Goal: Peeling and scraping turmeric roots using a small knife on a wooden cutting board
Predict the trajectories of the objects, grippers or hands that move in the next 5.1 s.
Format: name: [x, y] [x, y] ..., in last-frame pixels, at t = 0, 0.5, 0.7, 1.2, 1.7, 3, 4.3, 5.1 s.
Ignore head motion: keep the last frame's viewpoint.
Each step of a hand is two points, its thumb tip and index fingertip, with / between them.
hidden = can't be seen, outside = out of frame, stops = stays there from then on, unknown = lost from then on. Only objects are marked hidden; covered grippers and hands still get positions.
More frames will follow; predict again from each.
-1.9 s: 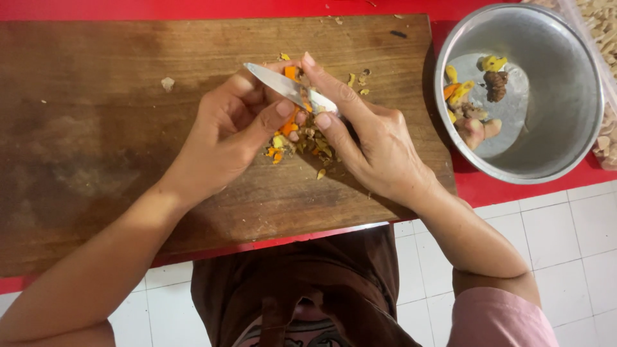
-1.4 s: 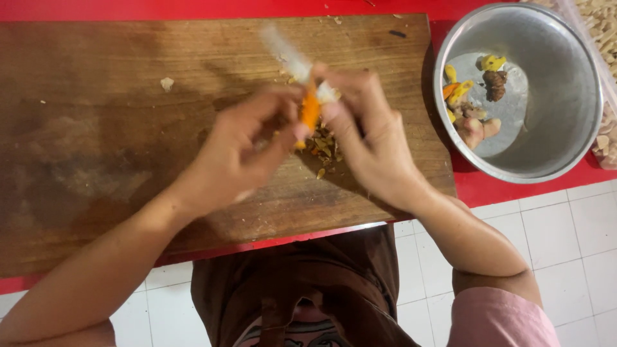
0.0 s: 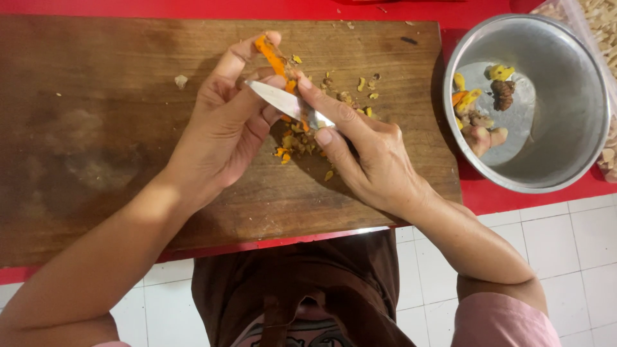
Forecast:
small knife with black handle: [303, 111] [304, 111] [304, 113] [303, 101] [308, 109] [338, 64] [310, 111] [306, 97]
long orange peeled turmeric root: [277, 66] [282, 69] [287, 75] [301, 83] [279, 61] [312, 110] [298, 91] [313, 117]
left hand: [277, 79]/[276, 38] [287, 91]/[280, 44] [291, 97]/[287, 51] [305, 114]/[306, 65] [282, 87]/[272, 13] [309, 127]/[326, 74] [301, 117]/[312, 63] [314, 124]/[322, 117]
right hand: [324, 132]/[311, 88] [321, 133]/[321, 82] [320, 133]/[314, 90] [330, 129]/[325, 101] [329, 130]/[322, 76] [359, 104]/[350, 78] [330, 132]/[314, 86] [329, 126]/[326, 94]

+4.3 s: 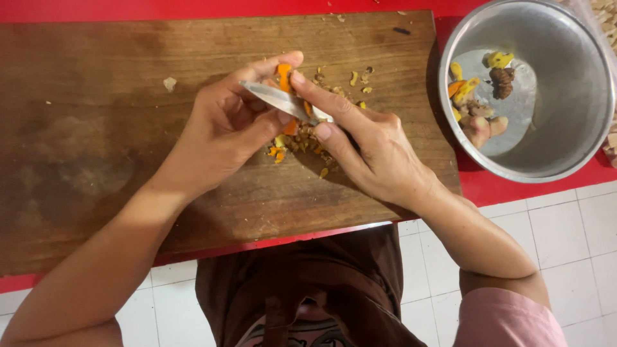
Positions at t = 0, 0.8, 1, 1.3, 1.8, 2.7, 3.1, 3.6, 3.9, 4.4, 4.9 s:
small knife with black handle: [300, 108] [295, 94] [312, 80] [301, 99] [299, 105] [302, 95] [341, 34] [292, 121] [286, 114] [295, 105] [298, 112]
long orange peeled turmeric root: [286, 89] [303, 114] [291, 99] [281, 78] [288, 88] [299, 119] [278, 91] [264, 63] [272, 68] [277, 69] [271, 67]
left hand: [291, 115]/[299, 58] [304, 122]/[312, 114] [299, 112]/[309, 89] [276, 110]/[290, 46] [291, 116]/[305, 70] [301, 135]/[292, 129] [276, 107]/[301, 64] [263, 77]/[269, 21] [265, 85]/[279, 38] [263, 92]/[280, 44] [264, 88]/[272, 41]
right hand: [320, 130]/[302, 82] [320, 123]/[315, 90] [336, 108]/[327, 71] [321, 122]/[311, 73] [317, 123]/[305, 71] [322, 113]/[317, 89] [359, 83]/[347, 52] [314, 137]/[302, 84] [311, 133]/[296, 91] [317, 126]/[300, 84] [317, 132]/[302, 86]

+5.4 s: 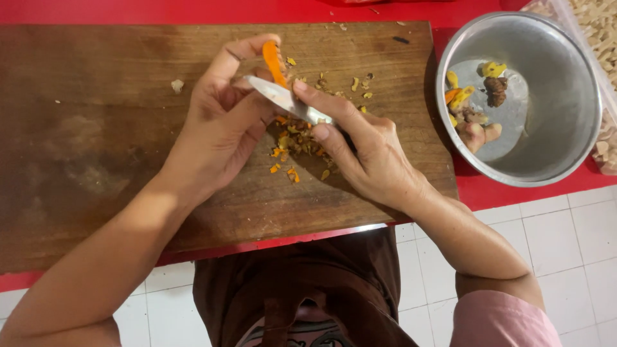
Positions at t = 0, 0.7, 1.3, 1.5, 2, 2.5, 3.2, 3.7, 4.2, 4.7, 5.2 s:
small knife with black handle: [301, 109] [295, 115] [300, 112] [299, 114] [293, 111] [317, 91] [299, 110] [305, 107] [312, 99] [316, 92] [325, 65]
long orange peeled turmeric root: [276, 69] [270, 67] [291, 80] [290, 82] [296, 93] [299, 108] [293, 88] [298, 88] [307, 110] [311, 115] [295, 93]
left hand: [281, 92]/[274, 46] [275, 88]/[265, 41] [289, 105]/[290, 56] [291, 107]/[290, 59] [298, 114]/[302, 69] [292, 117]/[304, 69] [296, 112]/[299, 61] [302, 117]/[305, 68] [304, 120]/[307, 66] [312, 126]/[317, 91] [293, 110]/[308, 54]
right hand: [320, 128]/[305, 88] [317, 134]/[302, 91] [319, 135]/[321, 98] [319, 134]/[310, 92] [319, 136]/[309, 102] [339, 117]/[328, 87] [320, 129]/[307, 89] [323, 128]/[314, 83] [326, 120]/[341, 58] [326, 116]/[322, 71] [348, 101]/[342, 57]

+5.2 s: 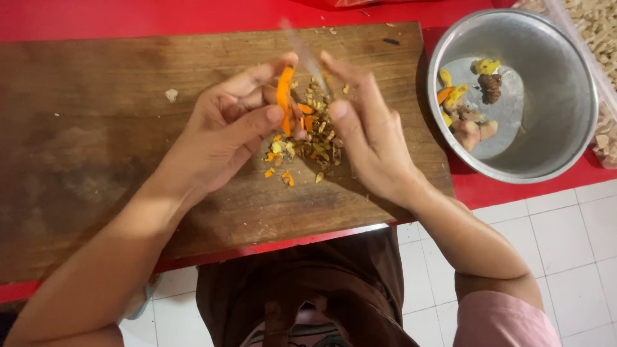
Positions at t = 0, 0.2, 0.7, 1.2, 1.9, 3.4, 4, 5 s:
small knife with black handle: [313, 69] [296, 114] [288, 119] [283, 113] [291, 116] [296, 107] [292, 115] [296, 113]
long orange peeled turmeric root: [284, 98] [276, 80] [264, 71] [267, 71] [272, 76] [281, 82] [272, 75] [283, 85]
left hand: [282, 115]/[296, 59] [267, 102]/[277, 42] [255, 93]/[262, 33] [263, 99]/[262, 40] [273, 101]/[271, 47] [284, 110]/[287, 64] [268, 107]/[270, 44] [283, 111]/[287, 66]
right hand: [336, 104]/[330, 61] [314, 133]/[312, 73] [309, 137]/[293, 92] [306, 132]/[291, 94] [310, 135]/[293, 92] [312, 127]/[299, 86] [310, 134]/[292, 91] [312, 131]/[305, 81]

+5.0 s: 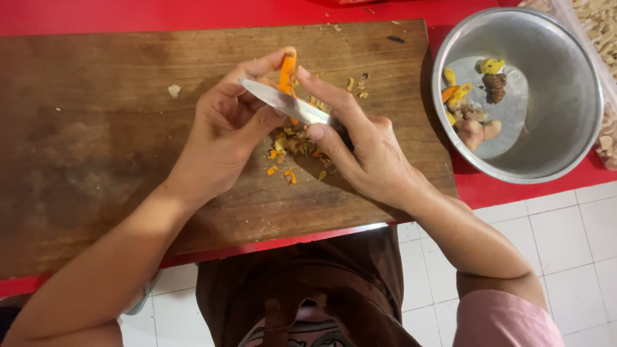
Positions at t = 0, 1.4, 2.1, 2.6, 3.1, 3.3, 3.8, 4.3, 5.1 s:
small knife with black handle: [300, 110] [309, 93] [305, 103] [290, 98] [245, 98] [258, 105] [272, 127] [328, 88] [276, 73]
long orange peeled turmeric root: [287, 82] [294, 113] [260, 66] [519, 68] hidden hidden hidden [496, 98] [496, 98]
knobby brown unpeeled turmeric root: [495, 88] [495, 88] [495, 88] [495, 88] hidden hidden hidden [311, 92] [259, 90]
left hand: [286, 108]/[291, 62] [293, 124]/[299, 103] [261, 78]/[249, 31] [474, 83]/[455, 90] [491, 94]/[498, 87] [498, 91]/[485, 90] [531, 112]/[527, 115] [315, 88]/[300, 84] [248, 65]/[257, 70]
right hand: [316, 129]/[308, 78] [326, 114]/[314, 80] [313, 120]/[322, 71] [353, 134]/[353, 137] [390, 127]/[390, 114] [419, 144]/[419, 128] [333, 122]/[328, 90] [337, 107]/[343, 82] [298, 94]/[280, 60]

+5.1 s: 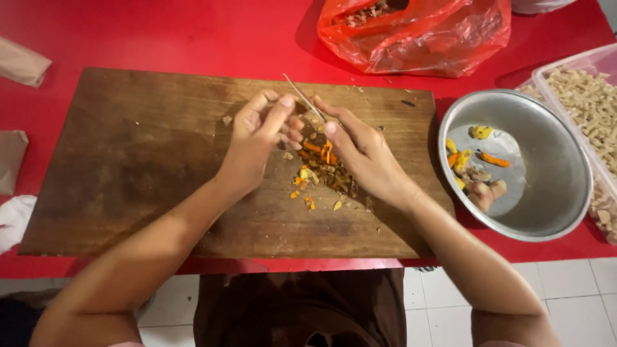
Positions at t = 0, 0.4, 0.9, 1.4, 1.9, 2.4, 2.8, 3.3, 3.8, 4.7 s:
small knife with black handle: [312, 108] [316, 129] [325, 126] [322, 132] [325, 124] [338, 106] [318, 131] [323, 120] [338, 114] [324, 120]
knobby brown unpeeled turmeric root: [297, 120] [311, 109] [313, 109] [313, 116] [314, 128] [311, 116] [310, 120] [309, 114] [299, 112] [310, 121]
left hand: [291, 101]/[296, 106] [307, 125]/[317, 106] [310, 127]/[316, 116] [310, 133]/[316, 117] [317, 140]/[317, 128] [307, 128]/[304, 114] [302, 129]/[303, 114] [299, 114]/[307, 113] [298, 114]/[295, 107] [314, 125]/[312, 114]
right hand: [328, 124]/[315, 100] [330, 146]/[328, 102] [336, 143]/[334, 102] [338, 148]/[327, 114] [342, 145]/[330, 130] [351, 127]/[336, 110] [334, 145]/[323, 108] [338, 139]/[329, 114] [347, 128]/[344, 105] [341, 138]/[326, 100]

